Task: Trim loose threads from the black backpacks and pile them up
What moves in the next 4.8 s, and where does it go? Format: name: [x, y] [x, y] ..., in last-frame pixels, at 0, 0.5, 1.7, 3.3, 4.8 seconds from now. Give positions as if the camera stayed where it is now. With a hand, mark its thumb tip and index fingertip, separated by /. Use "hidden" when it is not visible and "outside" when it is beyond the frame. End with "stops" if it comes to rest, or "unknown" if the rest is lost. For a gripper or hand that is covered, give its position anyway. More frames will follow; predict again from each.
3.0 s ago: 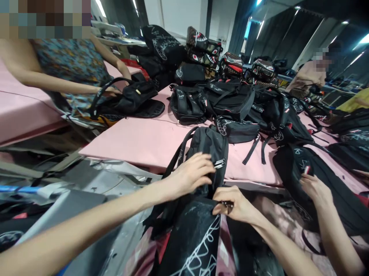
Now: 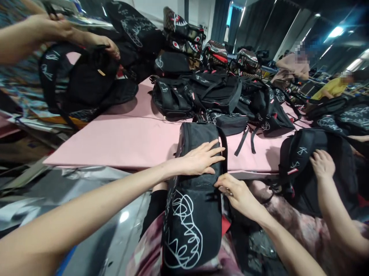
black backpack with white scribble print: [195, 198] [194, 199] [198, 192] [210, 150] [199, 153]
small black thread snips: [226, 190] [215, 195] [217, 224] [231, 210] [219, 139]
left hand: [214, 173]/[224, 160] [209, 185]/[224, 162] [191, 212]/[191, 217] [201, 143]/[198, 138] [216, 81]/[209, 93]
right hand: [226, 190]/[214, 186] [211, 198]/[211, 191] [215, 214]/[212, 219] [223, 207]/[218, 210] [222, 136]/[218, 128]

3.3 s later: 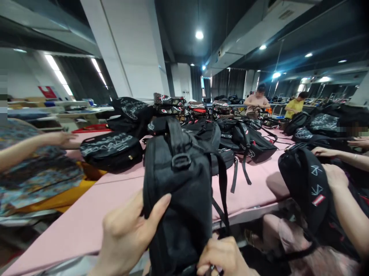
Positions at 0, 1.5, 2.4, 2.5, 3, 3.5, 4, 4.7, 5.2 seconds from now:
black backpack with white scribble print: [180, 203] [160, 214] [174, 197] [174, 197] [164, 203] [164, 204] [157, 217] [163, 204] [167, 211]
small black thread snips: [214, 270] [179, 194] [212, 156] [208, 151] [201, 129] [163, 143] [161, 143] [216, 185] hidden
left hand: [163, 204]/[162, 199] [162, 161]/[167, 162] [192, 187]/[188, 169] [192, 190]/[188, 172] [174, 191]/[171, 169] [167, 207]/[165, 199] [161, 240]/[172, 209] [181, 161]/[167, 175] [116, 214]/[117, 225]
right hand: [205, 268]/[202, 275] [182, 190]/[177, 185] [210, 155]/[209, 159] [210, 152]/[209, 155] [183, 132]/[184, 140] [157, 149]/[169, 154] [153, 153]/[168, 156] [205, 186]/[210, 190] unknown

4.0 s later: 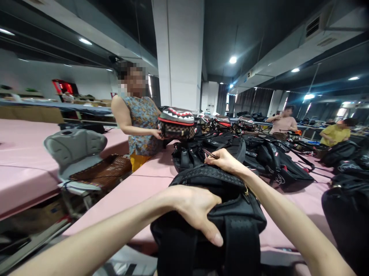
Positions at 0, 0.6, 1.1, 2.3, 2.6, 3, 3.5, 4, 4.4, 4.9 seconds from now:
black backpack with white scribble print: [208, 226] [212, 214] [217, 223] [209, 261] [207, 259] [207, 254] stops
small black thread snips: [210, 155] [264, 209] hidden [228, 232] [231, 227] [217, 237] [216, 236] [215, 235] stops
left hand: [219, 252]/[219, 222] [230, 175]/[215, 185] [182, 212]/[177, 222] [202, 245]/[206, 246] [202, 246]/[204, 243] [204, 243]/[205, 233] stops
right hand: [204, 163]/[214, 168] [253, 207]/[255, 213] unknown

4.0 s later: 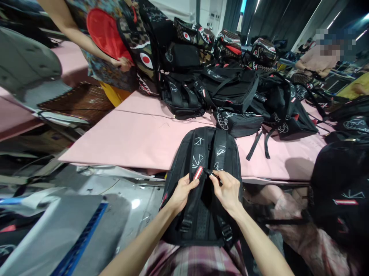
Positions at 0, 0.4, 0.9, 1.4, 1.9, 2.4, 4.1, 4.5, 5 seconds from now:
black backpack with white scribble print: [203, 188] [203, 188] [203, 187] [202, 188] [202, 187] [198, 188] [194, 190] [195, 191] [199, 193]
small black thread snips: [212, 175] [214, 175] [212, 174] [210, 173] [212, 173] [202, 161] [191, 160] [185, 171] [200, 161]
left hand: [201, 180]/[202, 171] [201, 180]/[202, 172] [201, 180]/[202, 172] [201, 181]/[202, 173] [200, 181]/[202, 173] [180, 172]/[183, 178] [178, 170]/[178, 180] [180, 171]/[177, 182] [181, 190]/[185, 178]
right hand: [214, 176]/[212, 174] [216, 177]/[215, 174] [213, 174]/[212, 173] [210, 174]/[209, 171] [212, 174]/[211, 172] [206, 161]/[206, 158] [191, 168]/[189, 165] [187, 183]/[183, 180] [201, 161]/[199, 160]

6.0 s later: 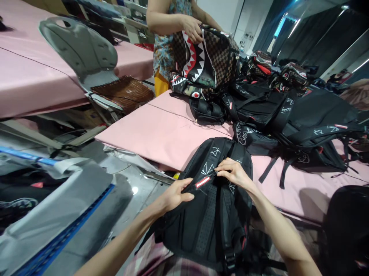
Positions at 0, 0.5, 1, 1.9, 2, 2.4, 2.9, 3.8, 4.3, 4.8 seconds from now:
black backpack with white scribble print: [212, 205] [212, 205] [211, 206] [208, 209] [208, 211] [205, 214] [204, 214] [210, 204] [212, 202] [213, 200]
small black thread snips: [214, 172] [215, 173] [212, 177] [219, 188] [220, 191] [220, 193] [222, 193] [207, 201] [218, 216] [262, 217]
left hand: [195, 199]/[201, 188] [196, 200]/[202, 188] [198, 200]/[203, 189] [208, 202]/[213, 184] [211, 201]/[215, 185] [214, 202]/[216, 189] [213, 202]/[216, 190] [209, 209]/[212, 200] [204, 214]/[207, 204] unknown
right hand: [216, 174]/[214, 172] [216, 175]/[214, 172] [214, 177]/[211, 174] [226, 193]/[223, 186] [226, 196]/[223, 189] [225, 199]/[224, 192] [230, 199]/[227, 192] [208, 203]/[211, 192] [216, 213]/[211, 221] [249, 214]/[244, 208]

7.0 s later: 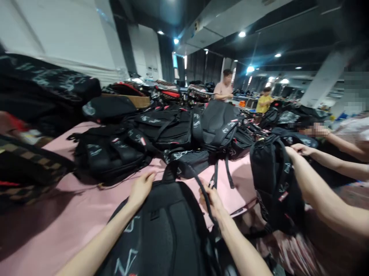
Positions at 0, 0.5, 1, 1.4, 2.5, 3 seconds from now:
black backpack with white scribble print: [161, 234] [158, 231] [160, 233] [163, 239] [151, 275] outside
left hand: [156, 175]/[158, 174] [179, 160]/[181, 160] [187, 162]/[178, 168] [185, 163]/[182, 168] [83, 219]/[95, 220] [79, 218]/[91, 217]
right hand: [202, 186]/[200, 182] [198, 190]/[202, 195] [208, 189]/[199, 202] [207, 192]/[198, 203] [204, 195]/[197, 203] [202, 197]/[197, 200]

